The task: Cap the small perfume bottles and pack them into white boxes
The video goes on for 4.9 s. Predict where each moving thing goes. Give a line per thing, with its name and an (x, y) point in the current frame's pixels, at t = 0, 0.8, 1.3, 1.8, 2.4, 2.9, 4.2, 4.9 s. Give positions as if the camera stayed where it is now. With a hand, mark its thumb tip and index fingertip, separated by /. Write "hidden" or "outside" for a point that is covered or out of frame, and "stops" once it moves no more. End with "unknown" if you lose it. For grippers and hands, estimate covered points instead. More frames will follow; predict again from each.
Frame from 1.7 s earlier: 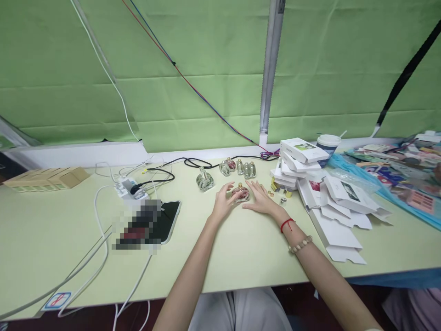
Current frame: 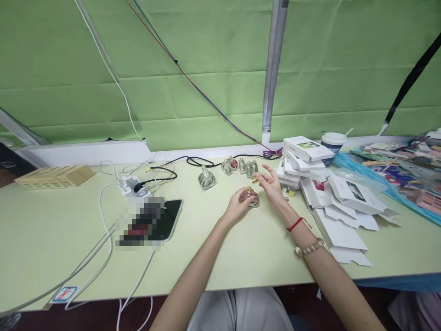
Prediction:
pink glass perfume bottle: (249, 198) (247, 198) (247, 198) (234, 189) (212, 185) stops
gold bottle cap: (254, 180) (249, 187) (249, 191) (232, 180) (210, 176) stops
greenish glass perfume bottle: (227, 168) (227, 168) (227, 168) (227, 168) (227, 168) (227, 168) (247, 205) (245, 207)
left hand: (255, 196)/(254, 193) (257, 199)/(255, 191) (257, 203)/(254, 191) (234, 191)/(232, 183) (224, 190)/(223, 184) (236, 176)/(233, 163) (255, 210)/(242, 203) (249, 202)/(244, 196)
right hand: (256, 175)/(260, 167) (247, 187)/(241, 178) (248, 192)/(235, 188) (245, 195)/(253, 178) (245, 200)/(247, 185) (244, 200)/(243, 186) (267, 193)/(256, 189) (260, 185)/(257, 184)

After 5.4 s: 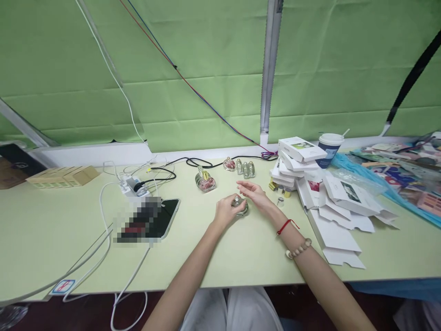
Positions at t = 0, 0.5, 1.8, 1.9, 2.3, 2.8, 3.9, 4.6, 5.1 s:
right hand: (239, 187)/(237, 184) (237, 194)/(235, 181) stops

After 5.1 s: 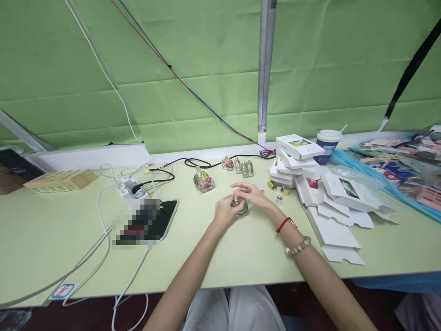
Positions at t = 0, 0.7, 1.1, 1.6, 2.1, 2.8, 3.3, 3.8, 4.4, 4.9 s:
silver bottle cap: (279, 200) (279, 200) (279, 200) (279, 200) (279, 200) (279, 200) (278, 199) hidden hidden (252, 196)
small gold spray nozzle: (235, 197) (236, 197) (236, 197) (236, 197) (237, 197) (235, 196) (235, 196) (234, 196) (231, 189) (226, 194)
left hand: (242, 201)/(239, 203) (243, 201)/(240, 205) (243, 202)/(241, 204) (243, 202)/(242, 201) (243, 202)/(242, 200) (241, 201)/(240, 203) (242, 198)/(238, 203) (241, 198)/(238, 200) (229, 191)/(229, 191) (227, 193)/(225, 190)
right hand: (234, 194)/(231, 188) (234, 194)/(231, 188) (235, 194)/(231, 187) (236, 195)/(231, 188) (235, 195)/(231, 189) (235, 192)/(232, 183) (257, 197)/(263, 189) (249, 197)/(244, 180) (235, 185)/(233, 181) (263, 185)/(258, 181)

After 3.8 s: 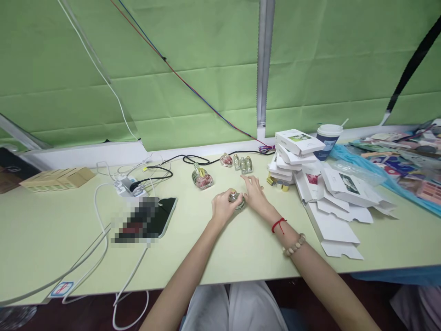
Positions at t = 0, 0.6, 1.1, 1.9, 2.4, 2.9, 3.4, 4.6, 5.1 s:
small gold spray nozzle: (233, 193) (229, 186) (224, 191) (246, 205) (264, 216) (257, 212) (257, 211) hidden hidden
left hand: (240, 195)/(236, 197) (227, 188)/(227, 188) (225, 190)/(223, 187) (227, 192)/(227, 196) (264, 218)/(266, 216) (251, 213)/(254, 213) (217, 190)/(222, 191) (262, 221)/(265, 218) (260, 218)/(263, 220)
right hand: (248, 193)/(242, 177) (234, 182)/(232, 178) (262, 181)/(257, 178) (257, 192)/(259, 190) (254, 190)/(250, 185) (239, 179)/(241, 174) (232, 194)/(230, 179) stops

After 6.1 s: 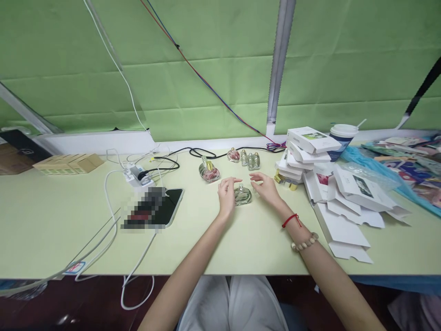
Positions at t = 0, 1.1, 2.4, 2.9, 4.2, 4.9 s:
silver bottle cap: (254, 187) (254, 186) (246, 178) (247, 173) (245, 185) (240, 180)
left hand: (232, 178)/(241, 181) (240, 179)/(244, 184) (243, 180)/(248, 185) (245, 182)/(247, 186) (237, 184)/(243, 189) unknown
right hand: (253, 182)/(249, 175) (253, 190)/(250, 182) (248, 173)/(246, 168) (249, 175)/(248, 164) (244, 193)/(240, 179) (241, 186)/(242, 175)

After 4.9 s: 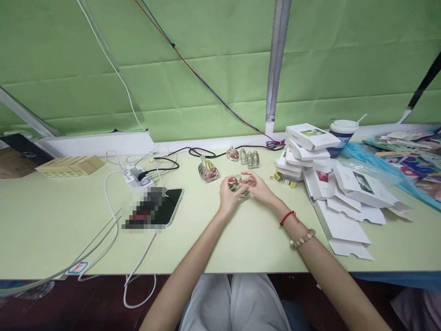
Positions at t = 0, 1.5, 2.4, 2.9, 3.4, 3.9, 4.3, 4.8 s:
greenish glass perfume bottle: (240, 188) (212, 177) stops
silver bottle cap: (238, 178) (210, 168) stops
amber-tinted glass perfume bottle: (243, 157) (243, 157) (243, 157) (243, 157) (242, 157) (243, 158) (244, 161) (244, 181)
right hand: (240, 185)/(241, 174) (244, 189)/(242, 187) (241, 190)/(252, 179) (246, 186)/(254, 178) unknown

